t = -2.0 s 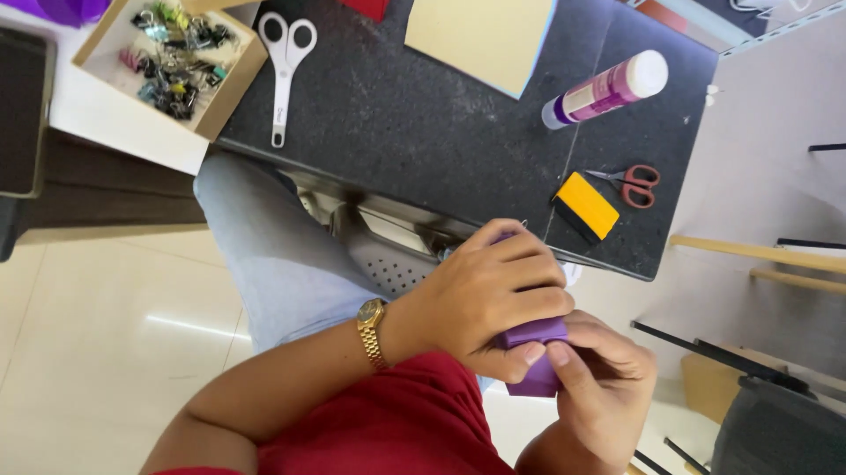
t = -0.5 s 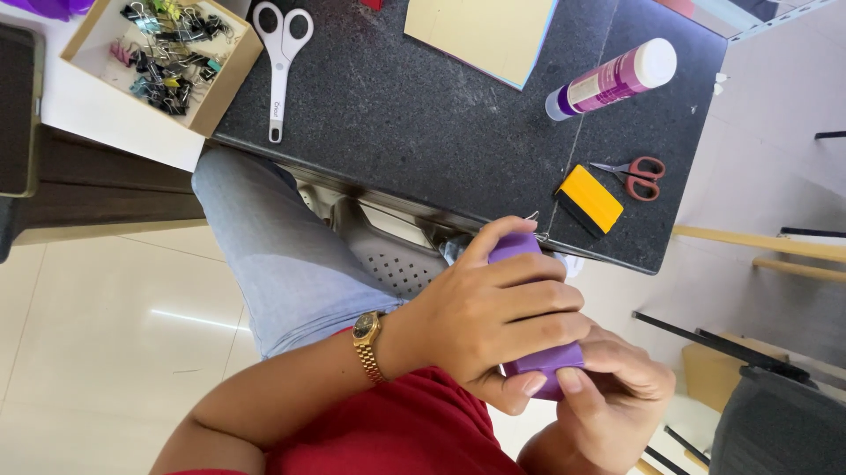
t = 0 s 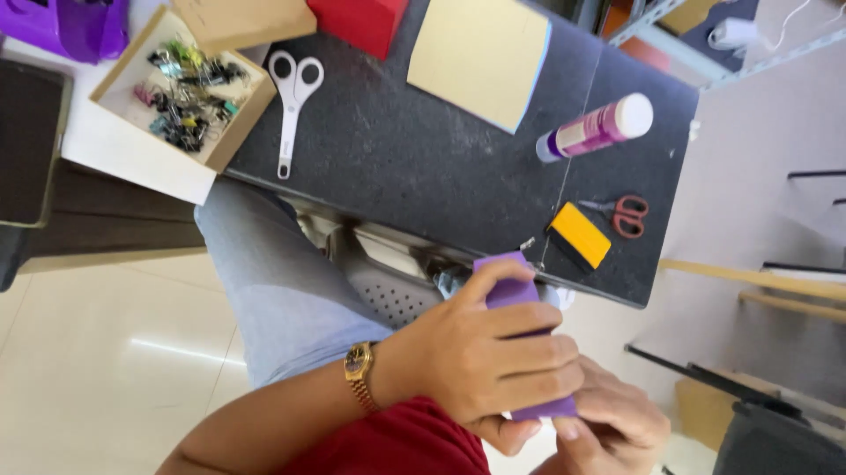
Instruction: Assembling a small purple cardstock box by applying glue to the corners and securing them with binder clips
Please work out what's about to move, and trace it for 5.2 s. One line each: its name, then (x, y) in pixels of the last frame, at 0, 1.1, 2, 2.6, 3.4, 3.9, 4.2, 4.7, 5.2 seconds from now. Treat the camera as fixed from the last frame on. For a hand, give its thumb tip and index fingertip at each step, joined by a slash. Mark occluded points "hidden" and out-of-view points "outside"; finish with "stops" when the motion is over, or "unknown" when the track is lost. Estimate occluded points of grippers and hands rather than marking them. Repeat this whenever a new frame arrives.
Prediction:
purple cardstock box: (524, 336) (495, 402) (311, 345) (350, 294) (430, 286) (446, 280) (448, 278) (470, 331) (460, 297)
black binder clip: hidden hidden hidden (359, 99) (482, 313) (461, 352) (462, 353) (480, 348) (499, 369)
left hand: (546, 412)/(569, 378) (455, 402)/(442, 379) (289, 397)/(272, 394) (324, 345)/(309, 345) (409, 352)/(407, 355) (423, 337)/(425, 355) (437, 338)/(434, 352) (444, 365)/(470, 306) (470, 363)/(451, 257)
right hand: (555, 417)/(544, 412) (457, 393)/(461, 403) (218, 107)/(207, 95) (361, 96)/(356, 86) (479, 338)/(482, 327) (472, 367)/(468, 338) (471, 367)/(482, 354) (472, 368)/(489, 322) (479, 375)/(510, 352)

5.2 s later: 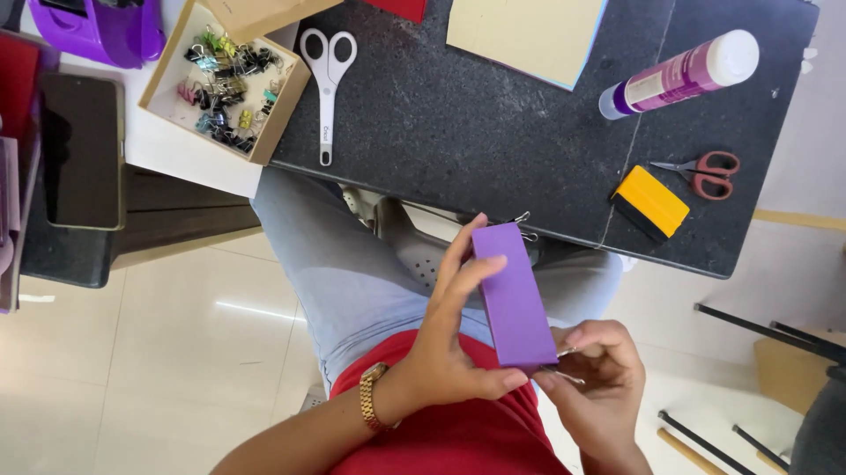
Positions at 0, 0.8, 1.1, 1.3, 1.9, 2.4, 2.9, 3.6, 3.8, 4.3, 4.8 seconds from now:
purple cardstock box: (513, 296) (518, 318) (521, 323) (525, 330) (535, 341) (540, 346) (546, 350) (519, 249) (517, 251) (520, 249) (546, 273)
black binder clip: (558, 365) (564, 407) (566, 413) (574, 422) (585, 430) (595, 426) (625, 430) hidden hidden hidden hidden
left hand: (527, 376)/(503, 262) (534, 417)/(533, 336) (531, 426)/(535, 338) (528, 447)/(538, 346) (535, 448)/(555, 353) (547, 448)/(559, 319) (505, 440)/(511, 234) (497, 273)/(432, 185) (495, 276)/(430, 183) (488, 265)/(431, 178) (563, 347)/(526, 231)
right hand: (535, 370)/(570, 348) (570, 420)/(556, 389) (570, 426)/(555, 389) (573, 458)/(558, 387) (536, 435)/(542, 424) (548, 435)/(564, 434) (583, 442)/(587, 427) (569, 301)/(554, 248) (553, 298)/(553, 250) (553, 307)/(568, 255) (520, 338)/(575, 277)

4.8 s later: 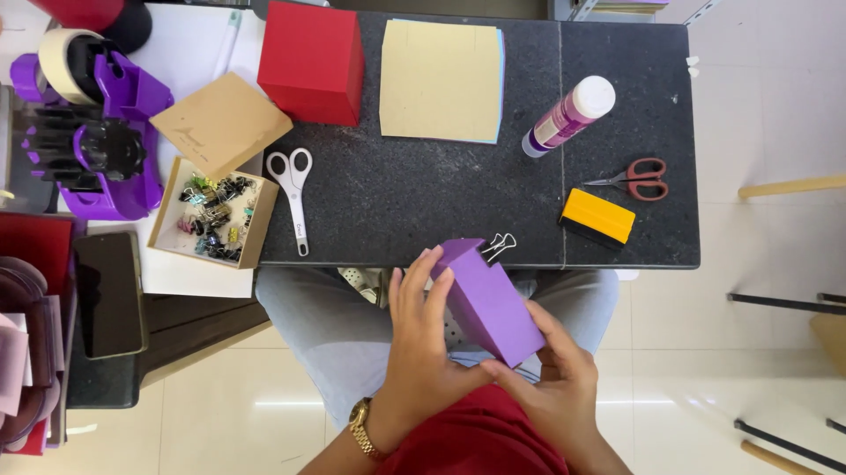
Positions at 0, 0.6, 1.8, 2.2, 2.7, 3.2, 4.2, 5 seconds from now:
purple cardstock box: (486, 303) (478, 318) (486, 357) (476, 354) (503, 351) (512, 362) (456, 361) (445, 343)
black binder clip: hidden hidden (419, 309) (418, 317) (418, 319) (413, 350) (401, 418) (360, 369)
pink and purple glue bottle: (568, 116) (568, 116) (568, 116) (568, 116) (568, 116) (568, 116) (559, 113) (559, 147)
clear plastic glue cap: (533, 145) (533, 145) (533, 145) (533, 145) (533, 145) (533, 145) (525, 149) (520, 173)
left hand: (508, 365)/(452, 273) (498, 383)/(477, 294) (503, 401)/(491, 334) (496, 389)/(506, 336) (510, 382)/(494, 341) (515, 390)/(510, 350) (430, 351)/(438, 356) (461, 408)/(466, 412)
right hand: (486, 367)/(521, 300) (513, 383)/(511, 359) (523, 376)/(520, 355) (515, 366)/(503, 345) (560, 372)/(576, 375) (548, 360)/(557, 363) (537, 118)/(568, 90) (541, 146)/(569, 133)

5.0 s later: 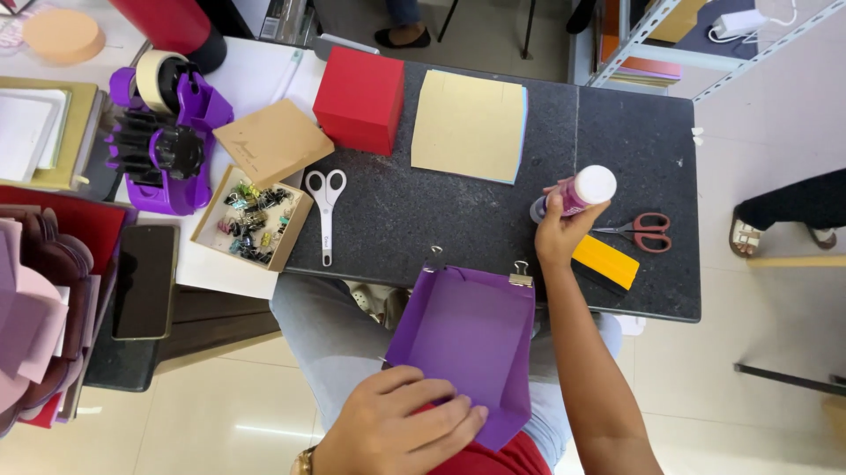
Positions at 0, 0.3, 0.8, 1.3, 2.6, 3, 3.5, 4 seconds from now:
purple cardstock box: (465, 350) (477, 344) (503, 342) (499, 335) stops
pink and purple glue bottle: (576, 194) (613, 198) (663, 409) (617, 413) (650, 429) (633, 428) (630, 418) (641, 417)
left hand: (475, 411)/(480, 415) (497, 401)/(491, 406) (498, 365)/(500, 364) (506, 367)/(505, 360) (508, 378)/(512, 369) (508, 379)/(510, 370) (506, 377)/(509, 371) (501, 372)/(501, 365)
right hand: (560, 192)/(586, 183) (599, 197)/(649, 198) (669, 425)/(693, 386) (623, 460)/(639, 388) (653, 407)/(625, 378) (635, 467)/(708, 423) (635, 453)/(691, 406) (640, 440)/(689, 405)

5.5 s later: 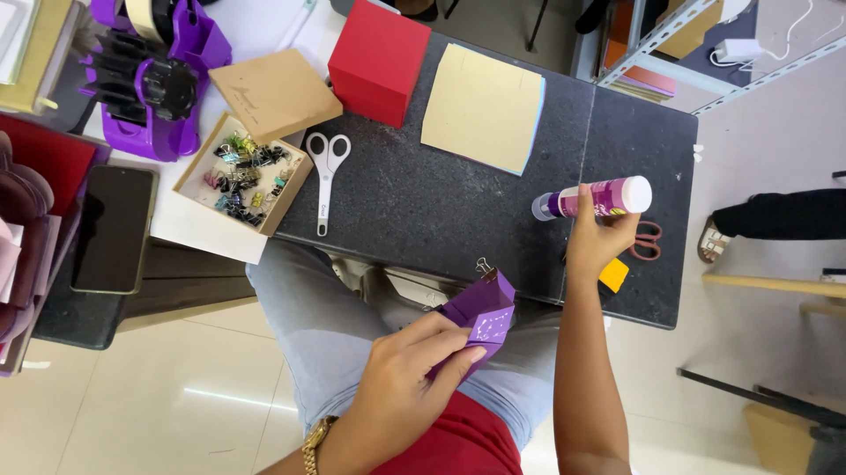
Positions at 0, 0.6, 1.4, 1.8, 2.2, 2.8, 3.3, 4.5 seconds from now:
purple cardstock box: (477, 319) (492, 323) (497, 350) (490, 372) (492, 374) (492, 333) (487, 327) (495, 326)
black binder clip: hidden hidden hidden hidden hidden (432, 304) (443, 286) (459, 282)
pink and purple glue bottle: (595, 199) (581, 189) (588, 196) stops
left hand: (477, 349)/(475, 347) (484, 346)/(482, 344) (490, 362)/(482, 362) (489, 373)/(492, 372) (490, 375)/(491, 371) (486, 362)/(508, 351) stops
right hand: (585, 187)/(613, 187) (557, 185)/(598, 176) (594, 317)/(569, 293) (524, 387)/(504, 338) (513, 394)/(492, 345) (515, 397)/(496, 335) (506, 394)/(525, 382) (511, 396)/(504, 383)

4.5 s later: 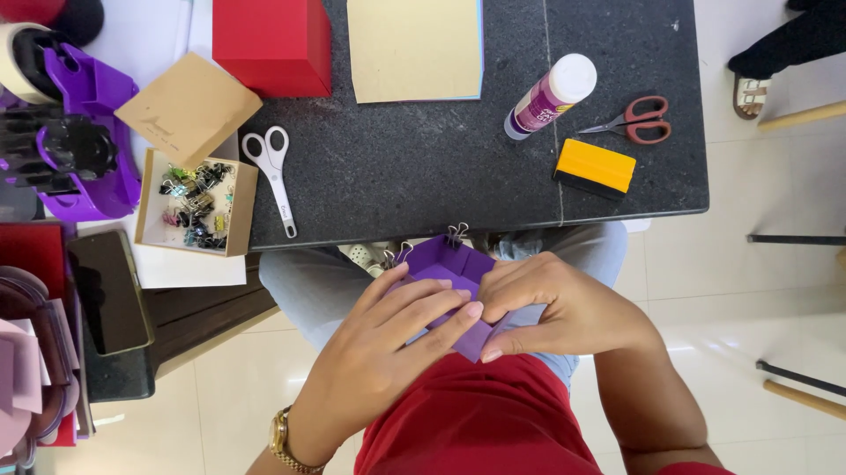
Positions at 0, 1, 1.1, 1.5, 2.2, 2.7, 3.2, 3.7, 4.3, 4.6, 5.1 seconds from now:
purple cardstock box: (452, 290) (421, 272) (417, 266) (417, 270) (426, 301) (445, 325) (434, 344) (434, 357) (423, 360) (421, 361) (421, 368)
black binder clip: (399, 256) hidden hidden hidden hidden hidden (453, 429) (451, 443) (439, 447) (440, 446) (433, 452)
left hand: (450, 336)/(474, 310) (438, 315)/(445, 321) (434, 309)/(444, 317) (431, 301)/(426, 308) (405, 302)/(424, 299) (426, 307)/(438, 302) (420, 341)/(428, 332) (428, 329)/(428, 325) (421, 340)/(424, 332) stops
right hand: (482, 362)/(478, 348) (461, 289)/(473, 312) (458, 288)/(470, 310) (477, 283)/(436, 316) (437, 313)/(422, 298) (464, 288)/(445, 295) (452, 320)/(443, 330) (454, 309)/(440, 318) (445, 320)/(433, 326) (446, 314)/(432, 323) (456, 316)/(434, 333)

